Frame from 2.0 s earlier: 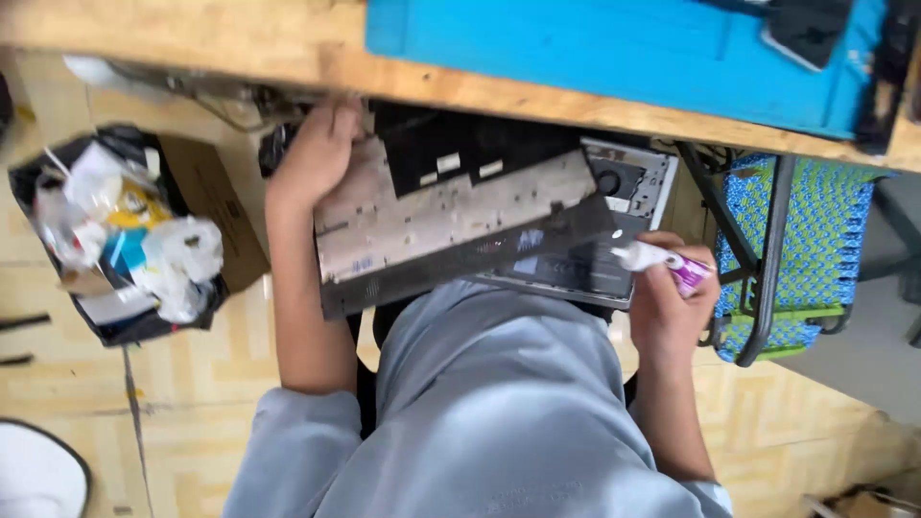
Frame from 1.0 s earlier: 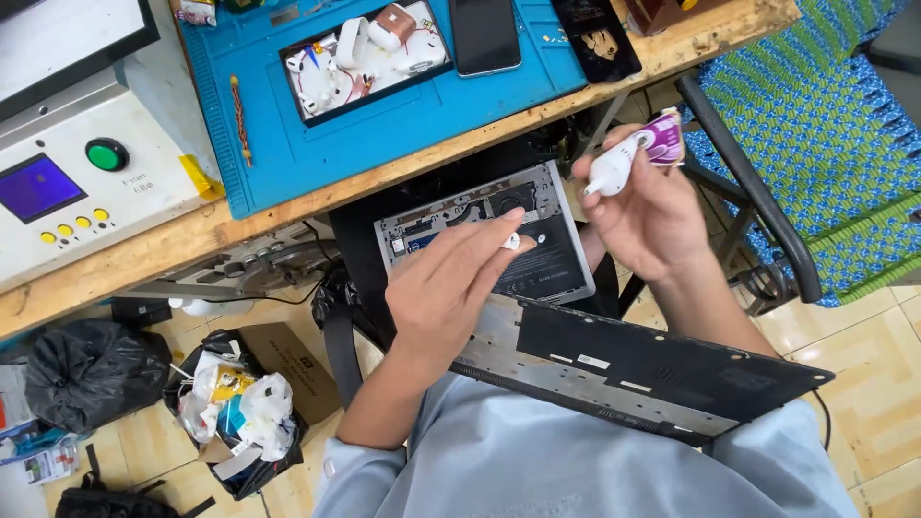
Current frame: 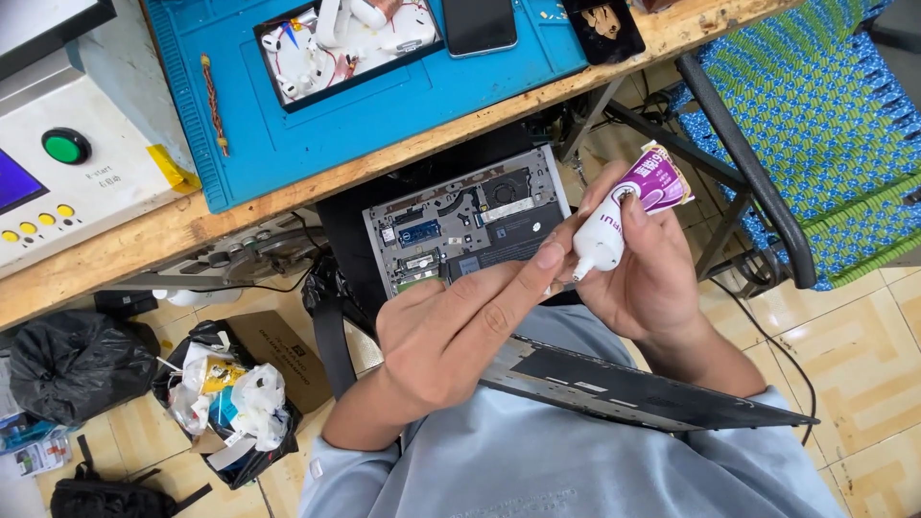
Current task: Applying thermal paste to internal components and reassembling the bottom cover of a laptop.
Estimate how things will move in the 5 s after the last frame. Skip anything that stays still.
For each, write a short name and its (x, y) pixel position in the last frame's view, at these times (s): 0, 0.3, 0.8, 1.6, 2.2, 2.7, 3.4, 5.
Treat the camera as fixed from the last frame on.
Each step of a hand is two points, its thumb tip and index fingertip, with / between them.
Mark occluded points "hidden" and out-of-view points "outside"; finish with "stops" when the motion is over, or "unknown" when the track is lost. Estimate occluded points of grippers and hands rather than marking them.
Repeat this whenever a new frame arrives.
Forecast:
black laptop bottom cover: (604, 388) (604, 385) (599, 380) (592, 375) (587, 371) (587, 365) (580, 354) (452, 345)
white and purple paste tube: (625, 209) (620, 207) (613, 205) (607, 204) (604, 202) (622, 198) (635, 228) hidden
left hand: (534, 285)/(548, 254) (530, 291)/(541, 254) (518, 292)/(536, 251) (513, 287)/(533, 250) (512, 283)/(530, 248) (512, 268)/(529, 233) (510, 239)/(520, 210) (361, 253)/(351, 243)
right hand: (631, 206)/(589, 212) (624, 205)/(585, 212) (616, 203)/(578, 210) (613, 200)/(575, 210) (611, 197)/(573, 208) (626, 200)/(588, 201) (599, 233)/(590, 203) (580, 241)/(558, 238)

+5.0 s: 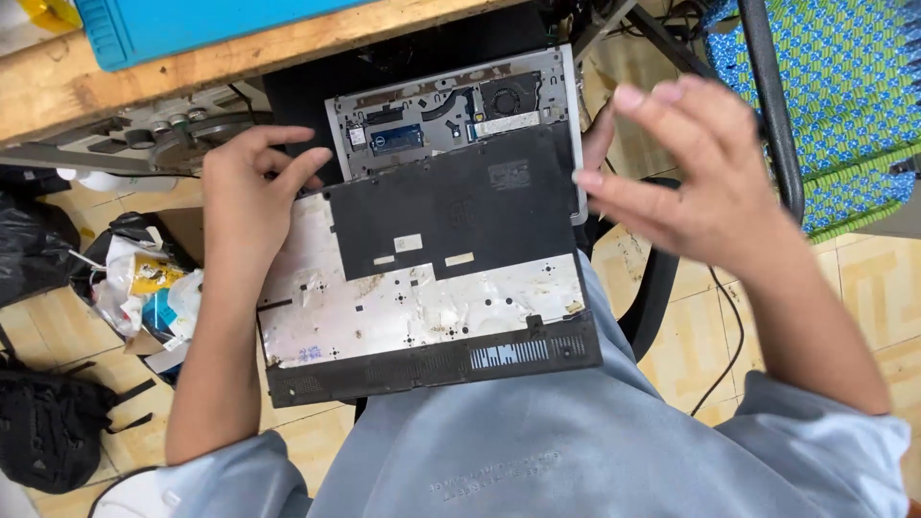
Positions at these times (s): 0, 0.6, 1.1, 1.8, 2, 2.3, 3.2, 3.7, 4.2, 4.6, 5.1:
black laptop bottom cover: (429, 270) (551, 177) (469, 175) (432, 151) (436, 146) (442, 156) (449, 140) stops
left hand: (326, 149)/(313, 134) (293, 187)/(365, 182) (335, 200)/(324, 180) (324, 193)/(282, 156) (327, 200)/(290, 166) (344, 196)/(305, 163) (363, 181)/(320, 151) (362, 180)/(318, 152) (361, 181)/(316, 153) (367, 183)/(322, 155) (367, 182)/(325, 153)
right hand: (599, 169)/(581, 163) (698, 210)/(672, 212) (580, 188)/(611, 147) (534, 166)/(561, 120) (555, 154)/(577, 108) (626, 144)/(636, 114) (618, 150)/(608, 129) (610, 151)/(603, 133) stops

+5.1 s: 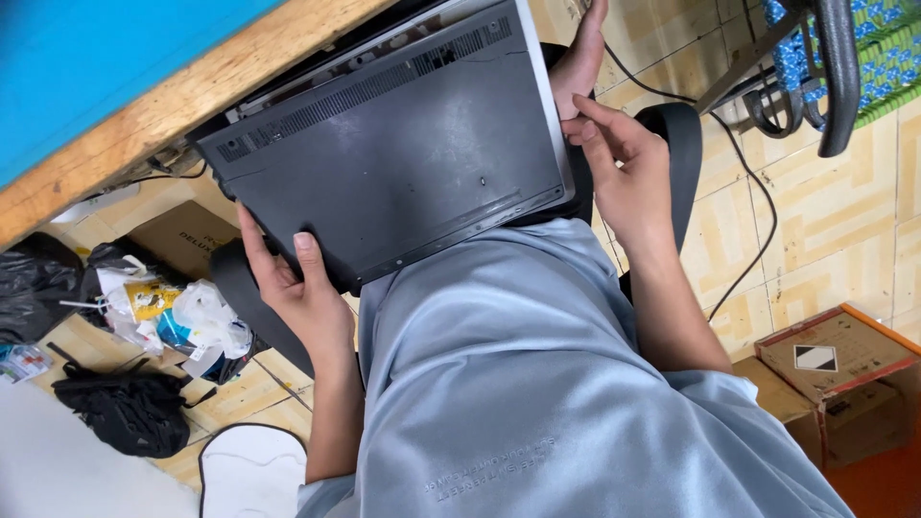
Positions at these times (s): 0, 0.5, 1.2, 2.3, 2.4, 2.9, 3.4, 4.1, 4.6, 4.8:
black laptop bottom cover: (391, 150) (558, 174) (619, 135) (380, 188) (359, 189) (394, 170) (403, 165) (392, 163) stops
left hand: (298, 235)/(239, 211) (419, 221)/(378, 167) (407, 187)/(457, 154) (274, 254)/(245, 228) (266, 258)/(238, 234) (299, 218)/(271, 192) (309, 210)/(280, 185) (311, 198)/(272, 178) (305, 198)/(247, 177) (291, 196)/(236, 168)
right hand: (585, 124)/(575, 100) (737, 127)/(724, 65) (784, 112)/(809, 58) (649, 78)/(657, 19) (639, 77)/(648, 20) (565, 115)/(570, 63) (543, 123)/(548, 74) (525, 138)/(531, 87) (531, 131)/(533, 85) (532, 128)/(534, 83)

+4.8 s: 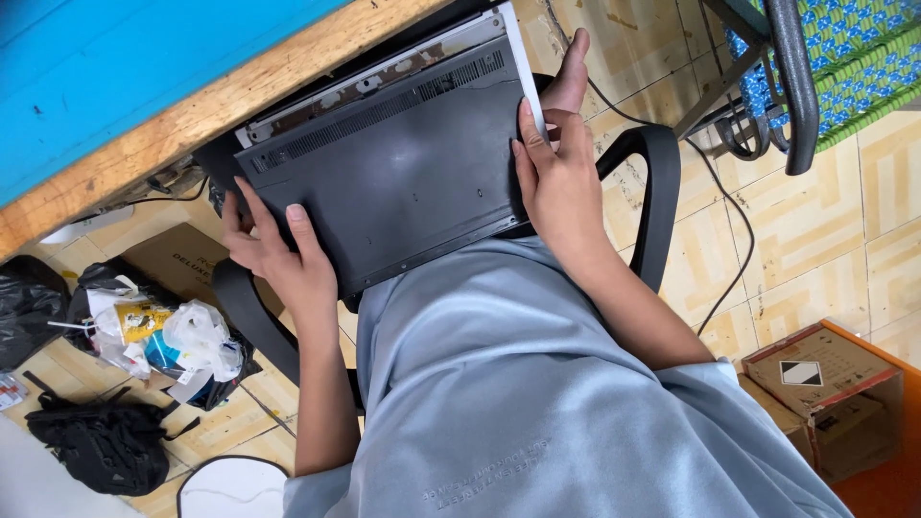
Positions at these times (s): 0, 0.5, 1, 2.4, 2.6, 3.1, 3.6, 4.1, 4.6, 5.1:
black laptop bottom cover: (391, 170) (408, 166) (416, 164) (410, 172) (412, 172) (412, 176) (398, 173) (402, 172) (408, 182) (418, 190)
silver laptop: (394, 158) (407, 151) (416, 153) (413, 168) (413, 166) (413, 171) (400, 166) (405, 163) (412, 177) (421, 187)
left hand: (292, 207)/(240, 179) (282, 222)/(265, 201) (308, 242)/(289, 212) (356, 276)/(281, 229) (354, 272)/(298, 234) (362, 271)/(302, 235) (360, 272)/(299, 233) (364, 273)/(303, 235) (365, 274)/(320, 252) (380, 275)/(382, 260)
right hand: (523, 143)/(524, 100) (523, 137)/(519, 99) (537, 134)/(532, 101) (531, 142)/(535, 94) (536, 138)/(535, 91) (510, 180)/(540, 93) (489, 181)/(517, 84) (377, 125)/(360, 101) (416, 257)/(422, 254) (473, 247)/(458, 234)

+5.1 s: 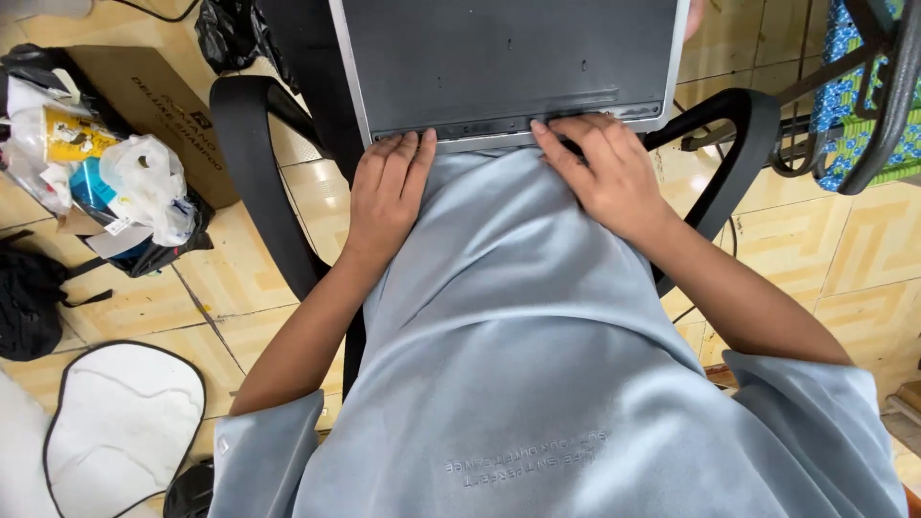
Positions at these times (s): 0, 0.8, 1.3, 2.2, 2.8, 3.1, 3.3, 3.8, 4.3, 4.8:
black laptop bottom cover: (511, 58) (512, 44) (508, 46) (512, 23) (494, 15) (502, 15) (505, 23) (506, 26) (507, 17) (515, 20)
silver laptop: (511, 58) (513, 41) (508, 43) (511, 14) (493, 4) (501, 4) (503, 14) (507, 16) (508, 4) (515, 11)
left hand: (422, 153)/(431, 135) (432, 151)/(463, 138) (430, 149)/(470, 141) (364, 103)/(371, 64) (360, 112)/(361, 78) (374, 124)/(375, 92) (351, 110)/(345, 78) (340, 94)/(334, 14) (343, 29)/outside outside
right hand: (547, 150)/(539, 128) (543, 148)/(532, 132) (610, 135)/(605, 126) (602, 64)/outside (626, 32)/outside outside outside outside outside outside

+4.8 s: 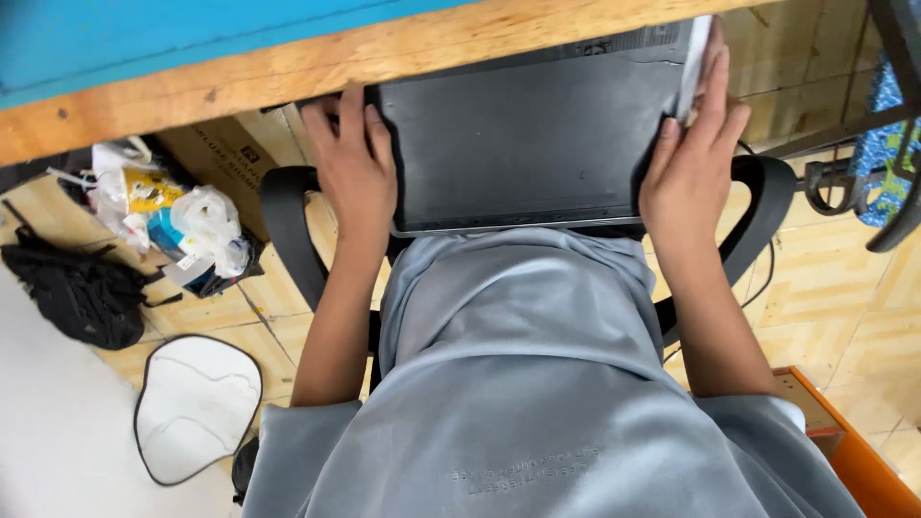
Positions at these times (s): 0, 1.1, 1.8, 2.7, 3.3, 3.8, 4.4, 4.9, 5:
black laptop bottom cover: (525, 137) (493, 175) (556, 153) (620, 205) (616, 182) (621, 179) (644, 189) (656, 254) (662, 265)
silver laptop: (525, 129) (493, 175) (558, 140) (634, 186) (627, 165) (632, 160) (656, 171) (674, 223) (680, 235)
left hand: (368, 112)/(360, 82) (377, 123)/(371, 137) (403, 87)/(346, 143) (555, 141)/(562, 19) (529, 80)/outside (506, 84)/outside (587, 86)/outside (742, 252)/(853, 191) (751, 265)/(851, 203)
right hand: (674, 118)/(714, 57) (604, 103)/(632, 70) (741, 84)/(719, 89) (765, 218)/(784, 177) (773, 224)/(761, 201) (765, 222)/(768, 182) (775, 222)/(782, 184) (739, 259)/(761, 219) (721, 272)/(758, 225)

